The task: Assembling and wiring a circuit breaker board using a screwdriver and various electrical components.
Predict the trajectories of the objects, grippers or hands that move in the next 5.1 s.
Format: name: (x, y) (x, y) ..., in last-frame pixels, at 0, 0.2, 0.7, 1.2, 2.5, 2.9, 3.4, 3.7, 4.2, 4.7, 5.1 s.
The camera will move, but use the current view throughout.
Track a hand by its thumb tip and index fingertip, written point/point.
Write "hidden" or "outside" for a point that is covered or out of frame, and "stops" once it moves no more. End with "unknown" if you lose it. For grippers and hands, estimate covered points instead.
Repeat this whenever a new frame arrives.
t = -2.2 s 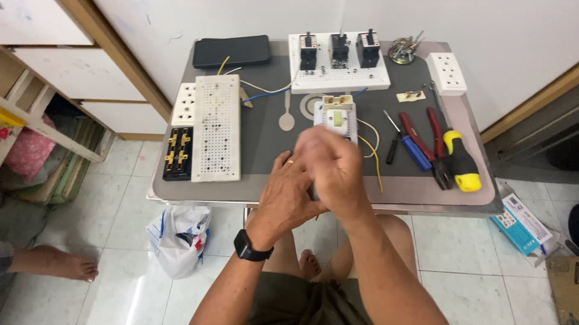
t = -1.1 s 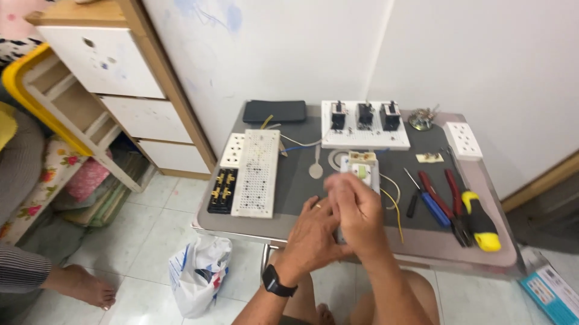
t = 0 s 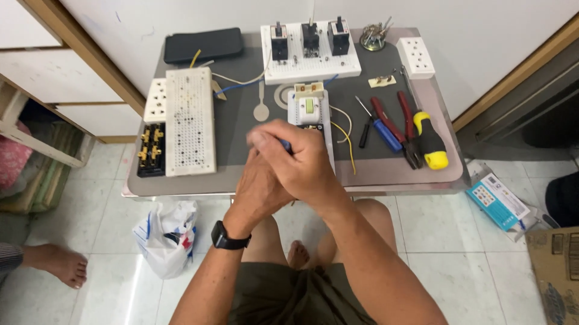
black precision screwdriver with blue cap: (285, 146) hidden hidden hidden (296, 165) (297, 163) (299, 162) (302, 159) (302, 160) (294, 167) (298, 166)
left hand: (307, 180)/(296, 148) (300, 174)/(297, 157) (311, 181)/(301, 161) (315, 186)/(301, 153) (315, 190)/(305, 149) (315, 190)/(302, 154) (314, 190)/(306, 147) (314, 191)/(305, 146) (314, 190)/(303, 151) (312, 191)/(304, 149) (314, 191)/(305, 145)
right hand: (252, 135)/(244, 141) (263, 131)/(253, 110) (280, 137)/(289, 143) (300, 150)/(286, 138) (303, 148)/(287, 141) (286, 148)/(292, 137) (297, 141)/(283, 140) (287, 154)/(282, 136) (284, 148)/(287, 138) (304, 160)/(268, 150) (303, 156)/(299, 158)

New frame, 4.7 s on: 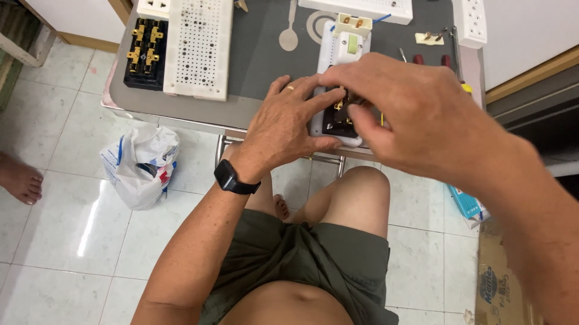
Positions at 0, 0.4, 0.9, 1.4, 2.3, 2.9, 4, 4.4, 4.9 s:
black precision screwdriver with blue cap: (348, 109) (347, 111) hidden hidden hidden hidden (358, 111) (360, 111) hidden
small silver screw: (329, 125) (329, 125) (334, 125) hidden hidden hidden (339, 123) (343, 122) (346, 121)
left hand: (335, 146)/(342, 95) (338, 146)/(344, 91) (339, 141)/(348, 92) (348, 140)/(338, 101) (347, 139)/(334, 122) (342, 142)/(346, 90) (339, 146)/(334, 72) (336, 148)/(331, 78) (341, 144)/(332, 83)
right hand: (363, 103)/(322, 80) (359, 99)/(351, 101) (349, 93)/(317, 83) (333, 83)/(360, 85) (347, 112)/(330, 85) (361, 95)/(336, 81) (356, 87)/(351, 87) (352, 80)/(361, 79) (371, 92)/(337, 73)

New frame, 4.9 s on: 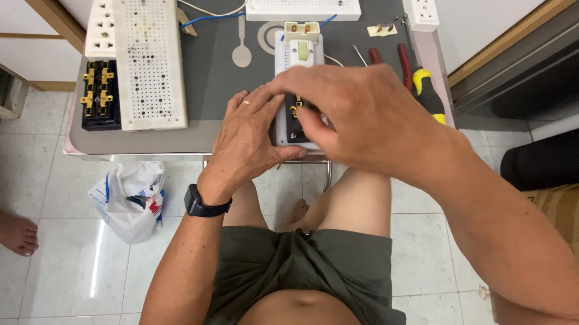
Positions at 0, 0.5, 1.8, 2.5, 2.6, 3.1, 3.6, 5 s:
left hand: (308, 153)/(288, 95) (305, 152)/(290, 89) (306, 148)/(288, 95) (308, 146)/(294, 95) (300, 144)/(289, 112) (311, 146)/(297, 116) (303, 140)/(298, 99) (305, 157)/(283, 95)
right hand: (313, 103)/(275, 92) (287, 100)/(288, 104) (310, 111)/(261, 96) (312, 114)/(263, 96) (310, 102)/(300, 105) (297, 83)/(313, 104) (313, 121)/(264, 97) (303, 103)/(269, 90)

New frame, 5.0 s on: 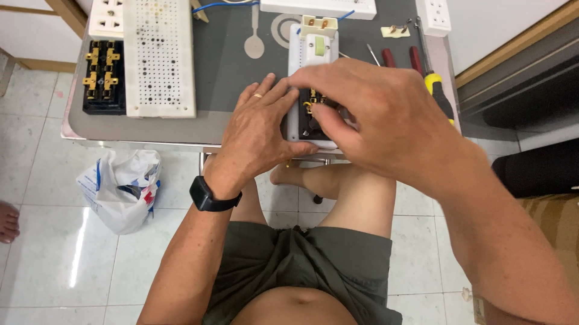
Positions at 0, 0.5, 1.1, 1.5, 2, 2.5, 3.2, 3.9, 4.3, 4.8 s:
black precision screwdriver with blue cap: (331, 115) (333, 109) (338, 109) (337, 111) (335, 113) (336, 110) (325, 117) (331, 111) (350, 113) (374, 116)
left hand: (314, 154)/(297, 89) (314, 152)/(296, 90) (314, 152)/(295, 89) (315, 152)/(296, 90) (314, 153)/(294, 90) (315, 154)/(295, 90) (316, 154)/(302, 88) (315, 152)/(297, 90) (313, 140)/(292, 143) (312, 135)/(290, 159)
right hand: (328, 99)/(295, 82) (329, 91)/(323, 95) (331, 93)/(309, 71) (342, 109)/(308, 78) (317, 101)/(325, 89) (338, 96)/(307, 84) (340, 114)/(293, 94) (336, 104)/(297, 86) (344, 111)/(303, 85) (354, 108)/(364, 123)

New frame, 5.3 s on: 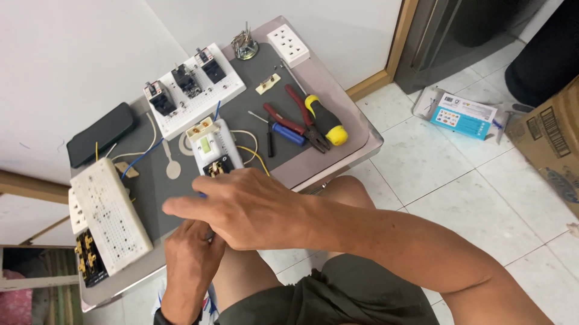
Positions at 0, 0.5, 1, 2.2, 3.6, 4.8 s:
black precision screwdriver with blue cap: (204, 200) (364, 78) (356, 83) (171, 141) (155, 153) hidden
small silver screw: (275, 68) (275, 68) (274, 62) (168, 163) (164, 177) hidden
left hand: (211, 230)/(206, 240) (197, 156)/(194, 161) (271, 56)/(272, 63) (224, 214)/(188, 178) (227, 218)/(187, 181) (222, 219)/(190, 181)
right hand: (210, 203)/(175, 208) (382, 70)/(385, 60) (378, 77)/(384, 67) (150, 108)/(157, 126) (131, 136)/(151, 154) (126, 144)/(144, 159)

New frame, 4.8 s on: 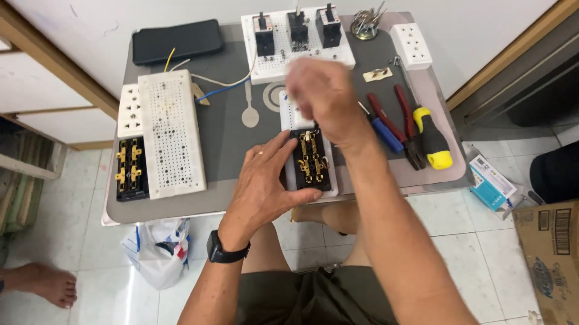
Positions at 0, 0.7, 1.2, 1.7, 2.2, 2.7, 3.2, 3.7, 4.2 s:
black precision screwdriver with blue cap: hidden (321, 123) (312, 116) (315, 108) (317, 109) (314, 111) (315, 108) (317, 111) (315, 115)
right hand: (291, 76)/(296, 100) (349, 54)/(329, 87) (302, 50)/(289, 81) (312, 82)/(310, 84) (313, 86)/(308, 84) (315, 93)/(306, 81) (303, 85)/(314, 75) (318, 86)/(312, 86) (313, 93)/(307, 87)

